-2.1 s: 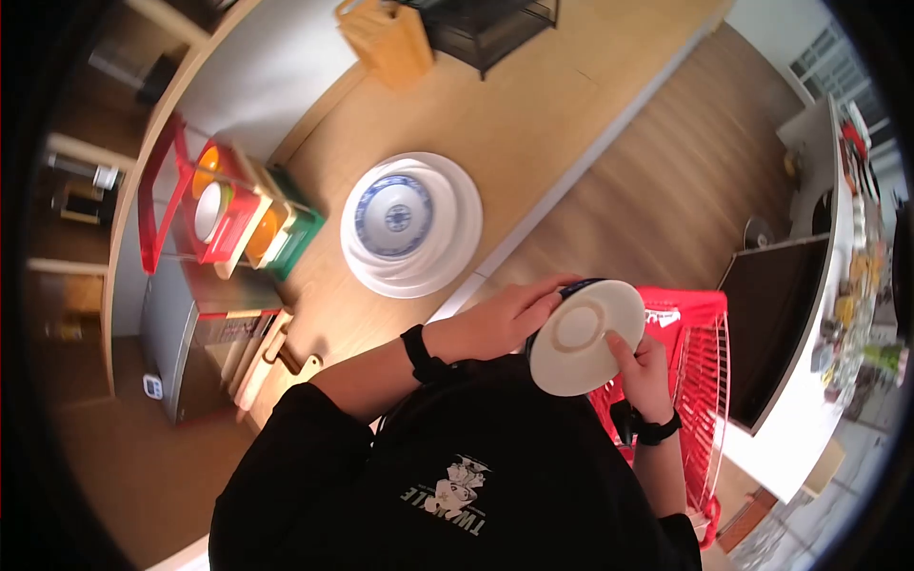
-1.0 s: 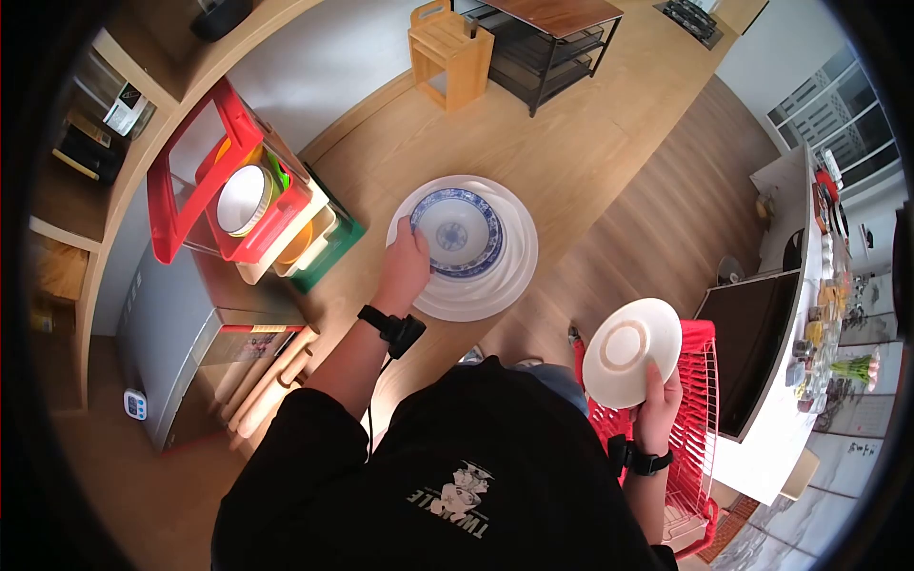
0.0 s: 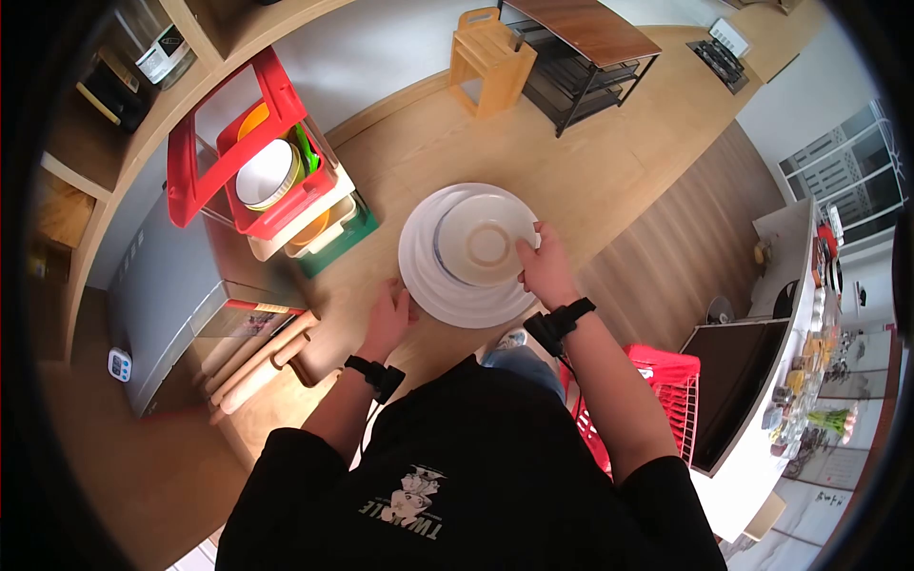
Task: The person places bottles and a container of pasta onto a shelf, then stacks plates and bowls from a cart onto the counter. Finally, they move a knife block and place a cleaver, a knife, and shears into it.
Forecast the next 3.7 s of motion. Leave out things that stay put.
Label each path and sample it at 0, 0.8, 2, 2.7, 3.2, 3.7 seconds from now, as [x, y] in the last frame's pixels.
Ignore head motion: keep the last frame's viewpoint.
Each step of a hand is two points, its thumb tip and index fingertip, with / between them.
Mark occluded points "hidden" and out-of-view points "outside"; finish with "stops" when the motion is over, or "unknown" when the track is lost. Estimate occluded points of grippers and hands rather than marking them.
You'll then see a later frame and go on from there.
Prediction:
cream dish with brown ring: [487, 241] [475, 251] [411, 136] [409, 127] stops
stack of white plates: [468, 260] [473, 257] [416, 162] stops
red shopping cart: [650, 400] [650, 400] [650, 400] [650, 400] [664, 432] [647, 471]
left hand: [405, 291]/[397, 280] [434, 310]/[429, 298] [434, 292]/[400, 239] [435, 296]/[401, 242] [413, 293]/[395, 252] [524, 312]/[534, 265]
right hand: [520, 241]/[527, 233] [560, 257]/[561, 249] [471, 170]/[472, 171] [523, 213]/[522, 205] [603, 391]/[602, 373] [600, 483]/[603, 474]

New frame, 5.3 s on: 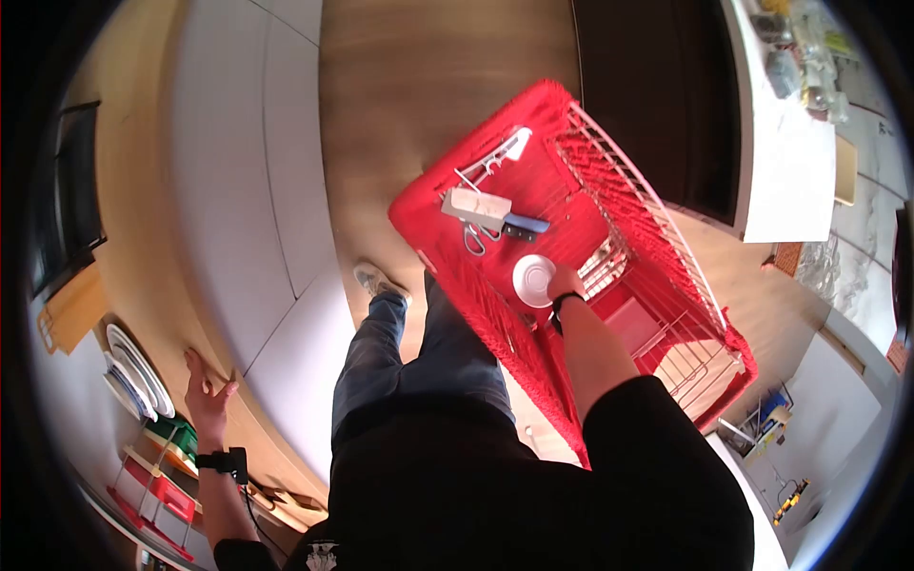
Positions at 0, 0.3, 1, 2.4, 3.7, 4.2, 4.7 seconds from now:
small white saucer: [534, 280] [549, 262] [195, 426] [120, 394] hidden hidden hidden
blue-handled knife: [494, 210] [494, 210] hidden hidden [484, 214] [469, 220] [478, 231]
black-handled cleaver: [503, 227] [503, 227] [503, 227] [503, 227] [503, 227] [454, 224] [467, 236]
black and white kitchen shears: [476, 234] [476, 234] [476, 234] [476, 234] [476, 234] [474, 244] [486, 267]
left hand: [229, 386]/[191, 349] [227, 383]/[196, 356] [176, 479]/[172, 456] [124, 422]/[127, 433] [241, 384]/[193, 353] stops
right hand: [554, 273]/[555, 273] [563, 290]/[561, 284] [194, 482]/[191, 469] [497, 351]/[492, 345] [512, 237]/[520, 224] [486, 248]/[496, 235] [491, 271]/[500, 264]

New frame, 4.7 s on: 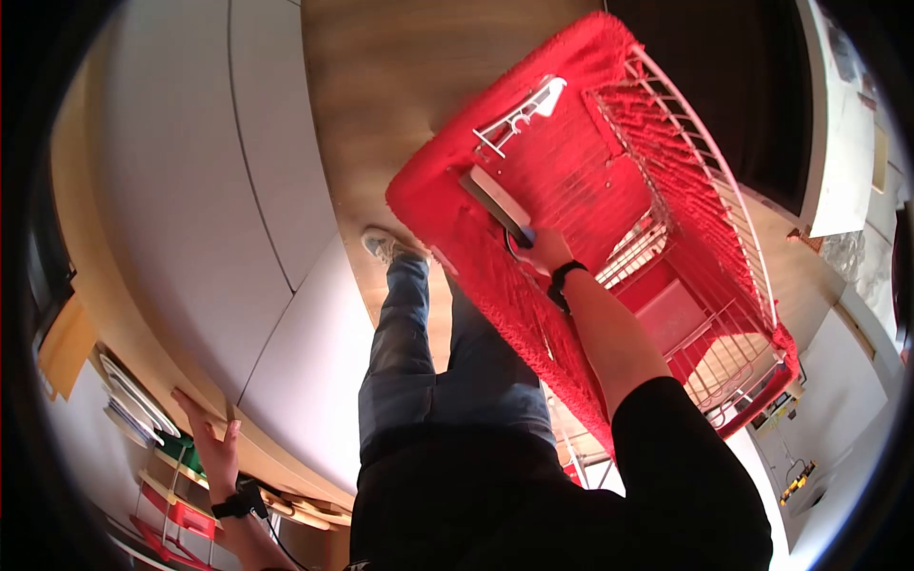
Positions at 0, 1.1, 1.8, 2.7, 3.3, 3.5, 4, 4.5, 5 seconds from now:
blue-handled knife: [503, 203] [162, 464] [137, 366] [74, 394] hidden hidden hidden hidden hidden
black-handled cleaver: [490, 210] [175, 476] [117, 366] [123, 342] stops
black and white kitchen shears: [514, 246] [214, 483] [187, 424] [198, 417] stops
left hand: [233, 422]/[177, 391] [238, 535]/[187, 481] [201, 457]/[188, 451] [225, 459]/[215, 470] stops
right hand: [521, 251]/[531, 242] [224, 540]/[197, 515] [146, 413]/[132, 381] [79, 428]/[64, 410] unknown

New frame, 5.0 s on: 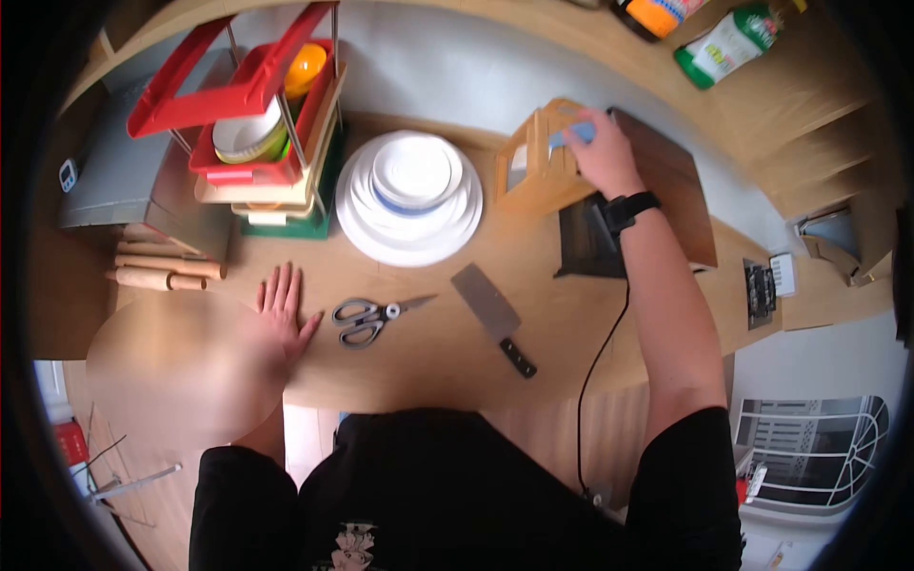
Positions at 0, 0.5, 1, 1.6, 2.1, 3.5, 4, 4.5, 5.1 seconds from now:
black-handled cleaver: [491, 313] [490, 310] [637, 242] [606, 158] [594, 134] [598, 126] stops
black and white kitchen shears: [377, 315] [377, 315] [377, 315] [377, 315] [377, 315] [658, 201] [635, 133] [619, 125] [624, 127]
right hand: [573, 133]/[586, 115] [504, 365]/[520, 350] [652, 315]/[662, 298] [636, 155]/[638, 158] [606, 114]/[608, 119] [680, 219]/[693, 191] [652, 147]/[661, 129] [641, 130]/[644, 114] [647, 130]/[645, 115]

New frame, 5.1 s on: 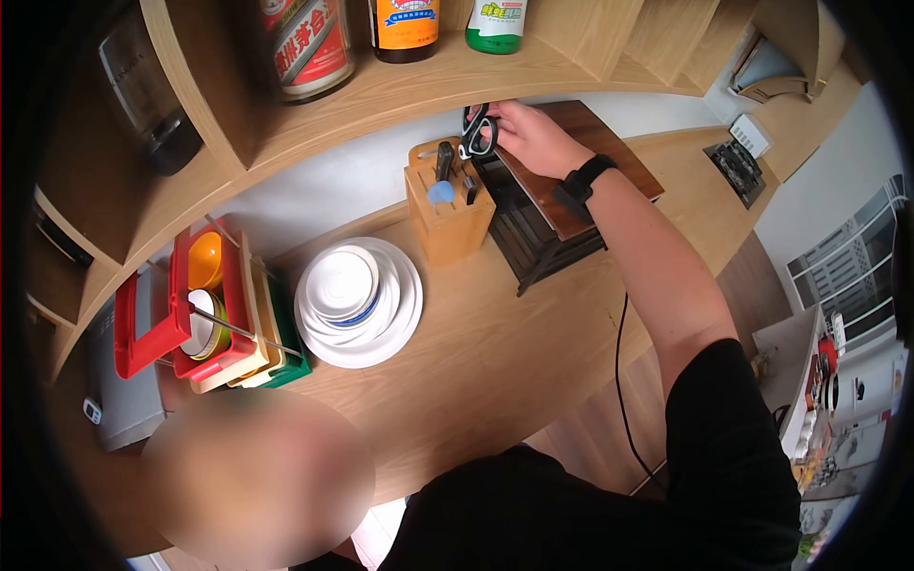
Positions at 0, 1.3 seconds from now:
black and white kitchen shears: [476, 137] [465, 156]
right hand: [486, 131]/[480, 116] [573, 423]/[569, 414]

